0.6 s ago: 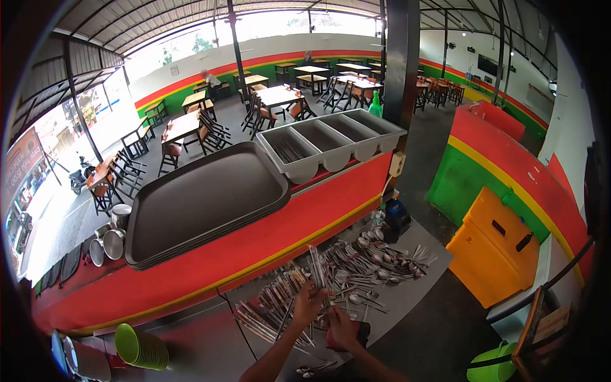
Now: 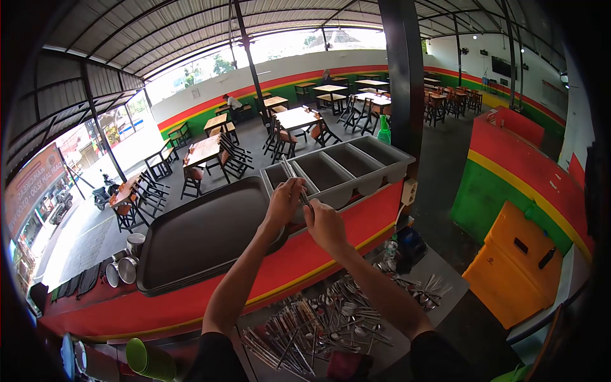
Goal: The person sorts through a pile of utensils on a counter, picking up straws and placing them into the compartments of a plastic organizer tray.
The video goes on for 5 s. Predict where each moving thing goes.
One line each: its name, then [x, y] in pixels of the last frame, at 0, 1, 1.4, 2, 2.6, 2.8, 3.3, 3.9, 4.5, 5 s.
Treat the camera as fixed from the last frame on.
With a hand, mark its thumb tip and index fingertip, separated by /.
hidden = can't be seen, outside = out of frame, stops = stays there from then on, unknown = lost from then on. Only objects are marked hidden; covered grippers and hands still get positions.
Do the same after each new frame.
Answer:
bunch of metal straws: hidden hidden hidden hidden hidden [277, 355] [274, 349] [252, 347] [307, 304] [288, 182]
left hand: [298, 182]/[303, 183] [293, 188]/[290, 187] [287, 176]/[285, 172] [288, 370]/[283, 368] [280, 364]/[276, 363] [281, 366]/[277, 366] [276, 349]/[280, 351] [249, 344]/[255, 344] [319, 314]/[317, 320] [301, 192]/[296, 203]
right hand: [307, 206]/[313, 210] [301, 187]/[304, 187] [325, 205]/[327, 203] [358, 346]/[359, 344] [291, 366]/[296, 363] [293, 363]/[299, 362] [285, 366]/[286, 370] [286, 353]/[290, 347] [326, 320]/[320, 318] [312, 207]/[310, 208]

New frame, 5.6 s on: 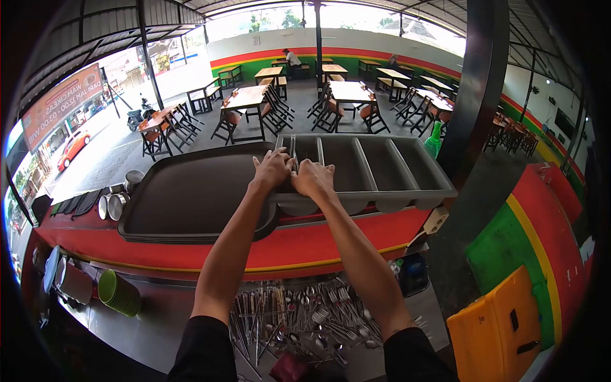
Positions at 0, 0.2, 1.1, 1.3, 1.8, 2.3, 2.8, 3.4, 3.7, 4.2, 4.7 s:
bunch of metal straws: hidden hidden hidden hidden hidden [229, 337] [234, 335] [224, 316] [239, 279] [285, 167] [303, 149]
left hand: [293, 160]/[290, 160] [291, 155]/[285, 159] [229, 355]/[227, 353] [226, 331]/[220, 325] [228, 332]/[226, 333] [229, 338]/[229, 339] [237, 340]/[233, 345] [227, 322]/[223, 329] [245, 301]/[238, 305] [289, 165]/[286, 182] [307, 141]/[294, 153]
right hand: [295, 173]/[302, 176] [296, 169]/[302, 171] [262, 367]/[264, 364] [235, 345]/[239, 340] [240, 346]/[243, 342] [233, 353]/[237, 350] [237, 352]/[242, 352] [233, 341]/[233, 344] [253, 322]/[251, 325] [284, 214]/[283, 223] [301, 169]/[307, 181]

